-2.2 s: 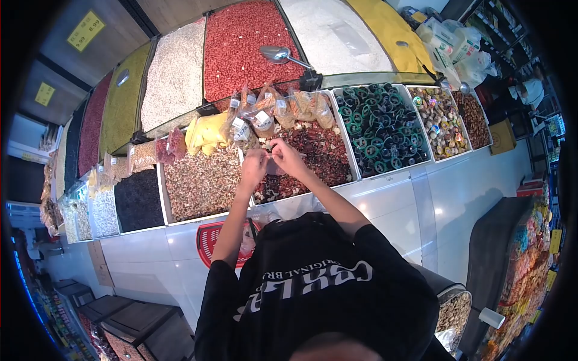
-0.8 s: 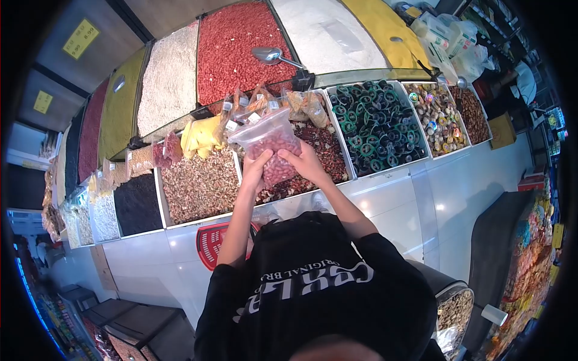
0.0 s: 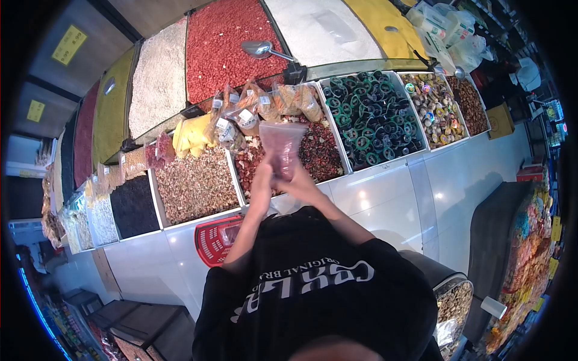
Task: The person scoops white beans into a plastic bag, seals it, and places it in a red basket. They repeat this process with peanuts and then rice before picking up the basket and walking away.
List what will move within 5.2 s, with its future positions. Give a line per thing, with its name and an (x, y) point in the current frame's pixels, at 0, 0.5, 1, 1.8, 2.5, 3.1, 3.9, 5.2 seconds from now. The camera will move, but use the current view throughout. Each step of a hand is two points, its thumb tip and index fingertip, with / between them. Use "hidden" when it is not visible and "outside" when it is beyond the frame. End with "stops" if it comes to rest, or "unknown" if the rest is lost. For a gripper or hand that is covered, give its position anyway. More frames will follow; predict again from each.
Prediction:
clear bag of red peanuts: (283, 152) (219, 209) (197, 247) (249, 221) (249, 221) (249, 221) (249, 221) hidden
metal scoop: (261, 49) (261, 49) (261, 49) (261, 49) (259, 48) (262, 25) (413, 43) (369, 44)
red shopping basket: (221, 240) (221, 240) (221, 240) (234, 236) (249, 232) (257, 230) (305, 216) (351, 157)
left hand: (266, 163)/(273, 152) (208, 203)/(201, 208) (206, 250)/(203, 253) (272, 236)/(272, 246) (288, 230)/(289, 237) (309, 222)/(308, 230) (344, 219)/(344, 229) (330, 5)/(328, 3)
right hand: (275, 178)/(279, 155) (238, 213)/(229, 198) (258, 215)/(256, 209) (347, 173)/(345, 169) (284, 60)/(284, 55) (275, 28)/(278, 25) (427, 47)/(430, 55) (379, 45)/(377, 46)

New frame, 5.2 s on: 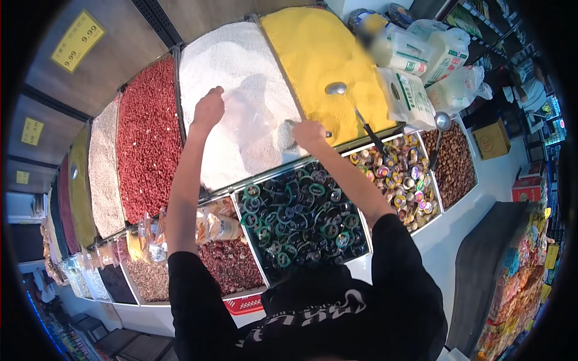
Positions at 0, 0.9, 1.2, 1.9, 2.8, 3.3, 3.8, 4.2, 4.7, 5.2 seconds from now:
metal scoop: (290, 134) (282, 115) (277, 120) (247, 91) (263, 97) (248, 74) (237, 69) (265, 114) (270, 112) (276, 110)
clear bag of white rice: (244, 116) (222, 97) (230, 114) (238, 122) (221, 114) (223, 117) (220, 115) (222, 115) (242, 204) (306, 253)
left hand: (219, 98)/(220, 91) (214, 81)/(214, 81) (221, 104)/(223, 105) (229, 101)/(236, 100) (206, 108)/(207, 107) (201, 104)/(214, 82) (203, 98)/(207, 88) (200, 95)/(207, 90) (190, 174)/(185, 166) (279, 250)/(281, 248)
right hand: (303, 135)/(303, 134) (304, 111)/(314, 115) (299, 117)/(311, 126) (258, 81)/(266, 76) (286, 95)/(295, 99) (270, 59)/(285, 71) (251, 62)/(261, 56) (278, 112)/(276, 106) (287, 190)/(289, 183) (323, 242)/(324, 241)

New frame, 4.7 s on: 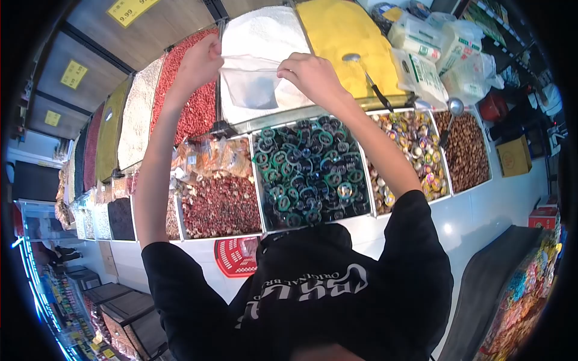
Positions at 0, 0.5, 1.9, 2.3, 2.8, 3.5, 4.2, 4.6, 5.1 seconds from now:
clear bag of white rice: (250, 83) (302, 177) (298, 188) (304, 187) (305, 189) (300, 191) (293, 191) stops
left hand: (220, 58)/(219, 52) (278, 167)/(280, 166) (294, 179)/(292, 174) (304, 173)/(304, 171) (302, 175)/(301, 173) (297, 178)/(294, 177) (285, 181)/(284, 179) (285, 181)/(283, 179) (277, 181)/(276, 179)
right hand: (283, 74)/(287, 74) (320, 170)/(321, 169) (308, 172)/(315, 165) (309, 170)/(317, 162) (308, 173)/(316, 164) (303, 177)/(308, 165) (299, 178)/(295, 166) (292, 180)/(289, 170) (289, 181)/(286, 168)

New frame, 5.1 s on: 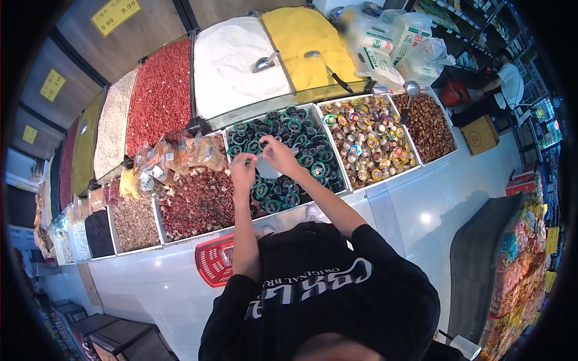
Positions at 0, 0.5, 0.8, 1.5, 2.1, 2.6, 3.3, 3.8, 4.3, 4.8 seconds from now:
clear bag of white rice: (267, 167) (268, 168) (273, 166) (269, 151) (279, 145) (294, 162) (298, 161) (290, 157) (200, 199) (185, 269)
left hand: (255, 159)/(253, 157) (260, 161)/(257, 160) (260, 158)/(256, 158) (273, 158)/(268, 147) (289, 171)/(283, 155) (296, 145)/(296, 143) (297, 149)/(293, 147) (268, 143)/(265, 142) (179, 218)/(178, 214) (186, 279)/(187, 278)
right hand: (266, 156)/(262, 143) (263, 159)/(260, 146) (284, 152)/(284, 141) (278, 159)/(277, 149) (286, 148)/(289, 149) (303, 149)/(306, 149) (303, 149)/(305, 148) (305, 150)/(307, 148) (227, 180)/(230, 178) (227, 215)/(226, 210)

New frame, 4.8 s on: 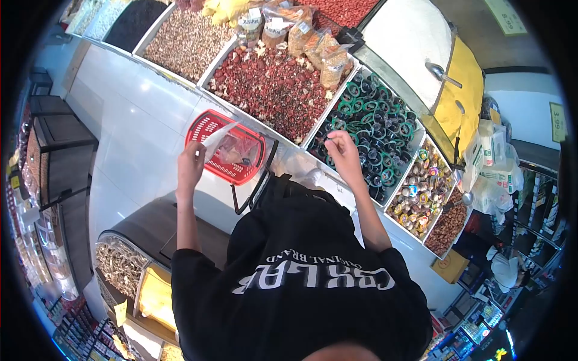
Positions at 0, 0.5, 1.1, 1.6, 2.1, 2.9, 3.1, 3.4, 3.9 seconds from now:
clear bag of white rice: (215, 140) (312, 187) stops
red shopping basket: (226, 147) (226, 147) (238, 156) (262, 162) (292, 175) (335, 217) (349, 234) (364, 253) (380, 255)
left hand: (202, 149)/(203, 149) (276, 181)/(273, 183) (296, 213)/(293, 216) (327, 224)/(324, 218) (373, 241)/(371, 236) (383, 275)/(379, 276) (395, 285)/(392, 286) (401, 303)/(398, 304) (384, 318)/(383, 315)
right hand: (326, 143)/(329, 138) (335, 194)/(336, 191) (366, 264)/(365, 264) (369, 269)/(367, 268) (346, 299)/(343, 298) (397, 315)/(396, 314) (375, 322)/(373, 321) (357, 331)/(354, 331) (390, 330)/(393, 328)

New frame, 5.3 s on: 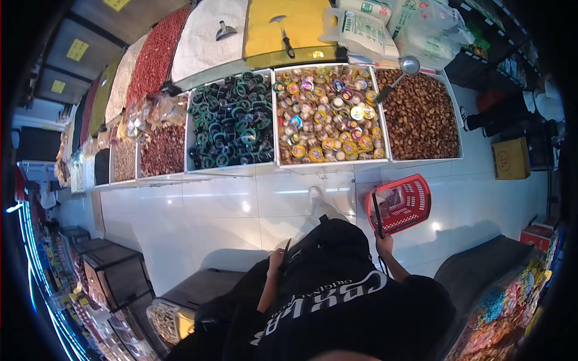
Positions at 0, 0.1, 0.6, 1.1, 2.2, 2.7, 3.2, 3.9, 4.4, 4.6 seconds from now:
clear bag of red peanuts: (337, 210) (337, 210) (337, 210) (337, 210) (337, 210) (337, 210) (337, 210) (337, 210) (324, 210) (327, 207)
clear bag of white rice: (327, 199) (327, 199) (327, 199) (327, 199) (327, 199) (327, 199) (327, 199) (327, 199) (335, 217) (337, 221)
red shopping basket: (397, 205) (392, 199) (344, 188) (315, 196) (333, 202) (342, 205) (343, 222) (337, 223) (332, 215) (331, 212)
clear bag of dark beans: (350, 204) (350, 204) (350, 204) (350, 204) (350, 204) (350, 204) (350, 204) (350, 204) (309, 202) (307, 203)
left hand: (285, 251)/(283, 250) (272, 244)/(272, 245) (216, 218)/(217, 220) (213, 204)/(213, 204) (317, 166)/(327, 158) (320, 171)/(331, 160) (326, 239)/(336, 226) (324, 250)/(323, 246) (326, 231)/(327, 222) (325, 227)/(327, 220)
right hand: (375, 231)/(376, 236) (367, 220)/(369, 227) (309, 206)/(312, 215) (327, 210)/(333, 216) (327, 221)/(328, 220) (333, 203)/(330, 204) (346, 239)/(332, 231) (305, 233)/(297, 227) (336, 225)/(330, 217) (339, 222)/(338, 215)

